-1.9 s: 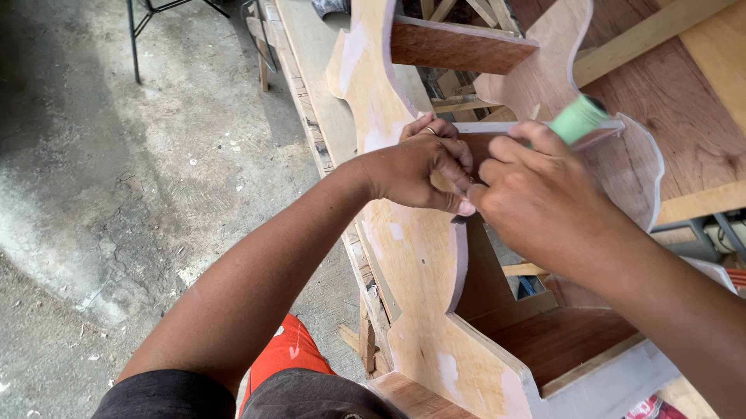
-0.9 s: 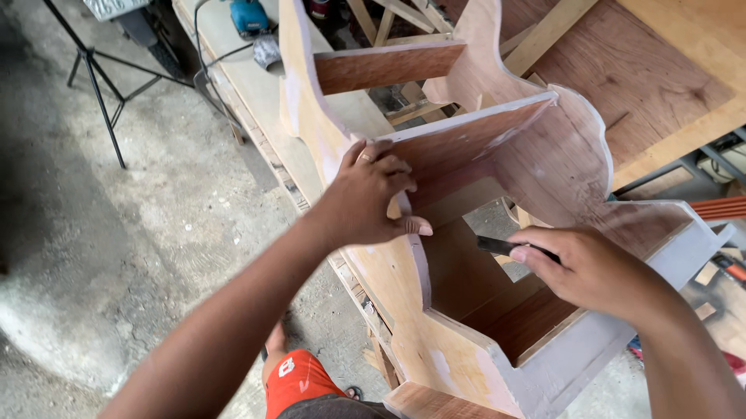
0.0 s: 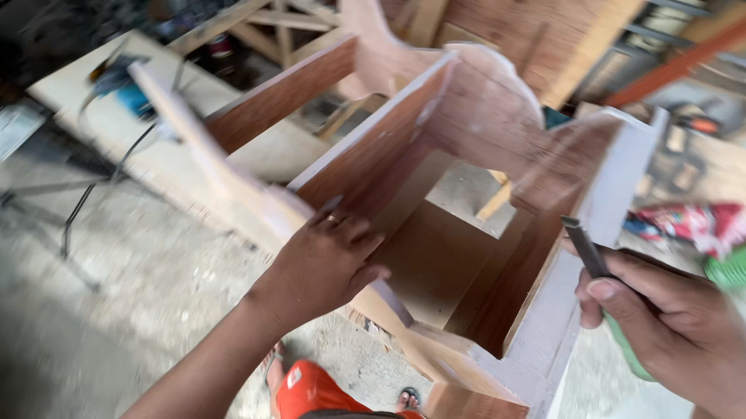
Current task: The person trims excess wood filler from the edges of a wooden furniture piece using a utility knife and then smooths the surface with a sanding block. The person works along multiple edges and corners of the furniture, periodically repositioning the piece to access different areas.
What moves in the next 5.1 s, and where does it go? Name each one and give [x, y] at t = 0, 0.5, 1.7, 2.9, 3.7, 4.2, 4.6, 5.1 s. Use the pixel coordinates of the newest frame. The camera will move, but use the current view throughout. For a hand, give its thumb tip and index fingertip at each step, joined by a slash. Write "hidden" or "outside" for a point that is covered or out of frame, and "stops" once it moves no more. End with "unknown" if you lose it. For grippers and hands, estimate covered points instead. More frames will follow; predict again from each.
green-handled utility knife: [606, 297] [363, 411] [286, 298] [294, 298] [298, 305] [296, 308] [297, 306] [313, 322]
left hand: [390, 270]/[371, 249] [335, 273]/[337, 273] [344, 316]/[367, 330] [354, 319]/[369, 333] [347, 318]/[366, 335] [353, 320]/[369, 333] [353, 322]/[368, 338] [371, 335]/[357, 323]
right hand: [601, 277]/[589, 313] [348, 390]/[380, 343] [334, 302]/[372, 309] [340, 302]/[377, 312] [335, 300]/[368, 308] [339, 305]/[373, 313] [336, 304]/[375, 309] [362, 328]/[397, 333]

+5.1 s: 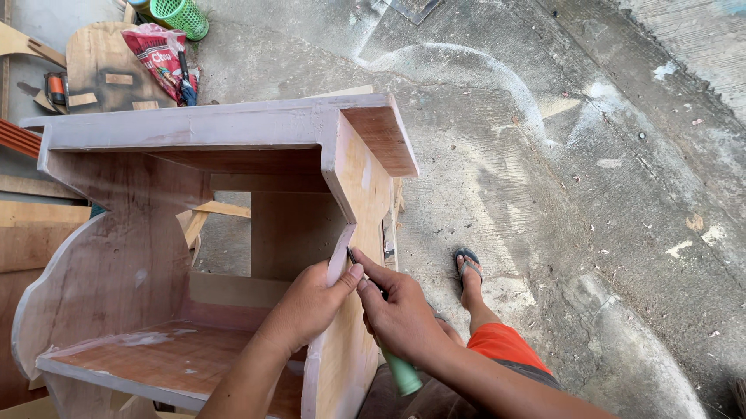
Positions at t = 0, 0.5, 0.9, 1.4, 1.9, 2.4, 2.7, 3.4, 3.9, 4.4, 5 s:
green-handled utility knife: [384, 325] [381, 317] [383, 314] [385, 306] [388, 308] [386, 309] [387, 301] [391, 296] [390, 293] [386, 288] [416, 283]
left hand: [361, 267]/[362, 284] [361, 258]/[362, 225] [365, 255]/[368, 225] [366, 249]/[368, 230] [370, 253]/[377, 237] [365, 254]/[363, 222] [368, 244]/[371, 237] [370, 243]/[378, 239] [371, 247]/[376, 245] [367, 243]/[373, 243] [355, 228]/[372, 240]
right hand: [358, 279]/[346, 247] [359, 271]/[346, 242] [359, 267]/[347, 241] [360, 260]/[349, 234] [363, 264]/[352, 241] [362, 270]/[349, 241] [364, 256]/[352, 231] [364, 253]/[351, 230] [369, 251]/[356, 231] [367, 249]/[357, 223] [399, 263]/[381, 265]

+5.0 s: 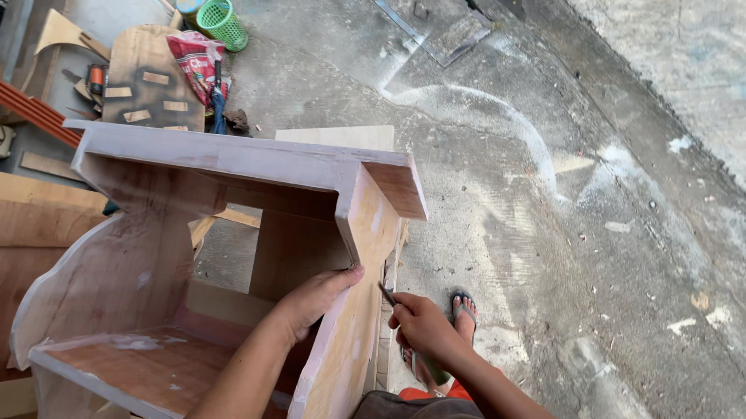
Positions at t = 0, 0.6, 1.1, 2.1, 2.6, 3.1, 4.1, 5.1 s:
green-handled utility knife: [413, 333] [382, 269] [382, 270] [388, 242] [390, 254] [389, 244] [393, 237] [394, 236]
left hand: [362, 273]/[376, 285] [356, 257]/[306, 140] [368, 232]/[326, 138] [364, 224]/[329, 143] [366, 228]/[327, 147] [368, 229]/[328, 145] [372, 228]/[331, 148] [370, 222]/[329, 147]
right hand: [399, 310]/[380, 309] [366, 244]/[354, 200] [372, 247]/[362, 206] [377, 214]/[366, 172] [379, 228]/[363, 188] [378, 218]/[364, 175] [376, 206]/[363, 166] [373, 198]/[363, 168]

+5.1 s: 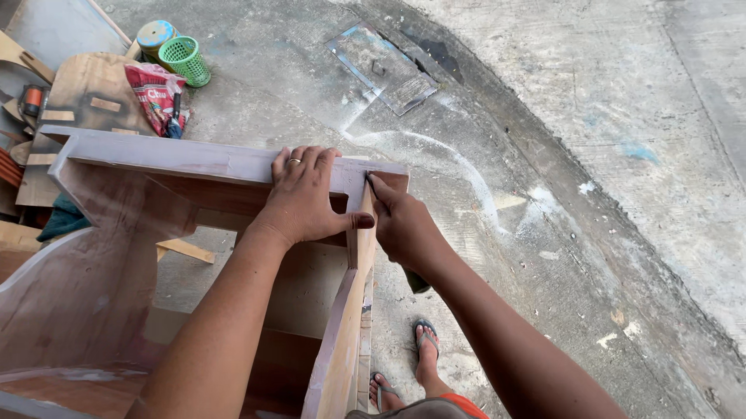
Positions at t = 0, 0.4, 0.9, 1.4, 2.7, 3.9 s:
green-handled utility knife: [395, 234] [396, 239] [391, 263] [402, 265] [399, 233] [502, 231]
left hand: [376, 221]/[336, 159] [370, 239]/[343, 159] [367, 238]/[341, 154] [362, 236]/[340, 155] [364, 237]/[343, 155] [391, 180]/[345, 140]
right hand: [380, 200]/[368, 176] [378, 210]/[365, 186] [375, 237]/[362, 204] [386, 241]/[367, 208] [383, 206]/[367, 179] [488, 219]/[477, 195]

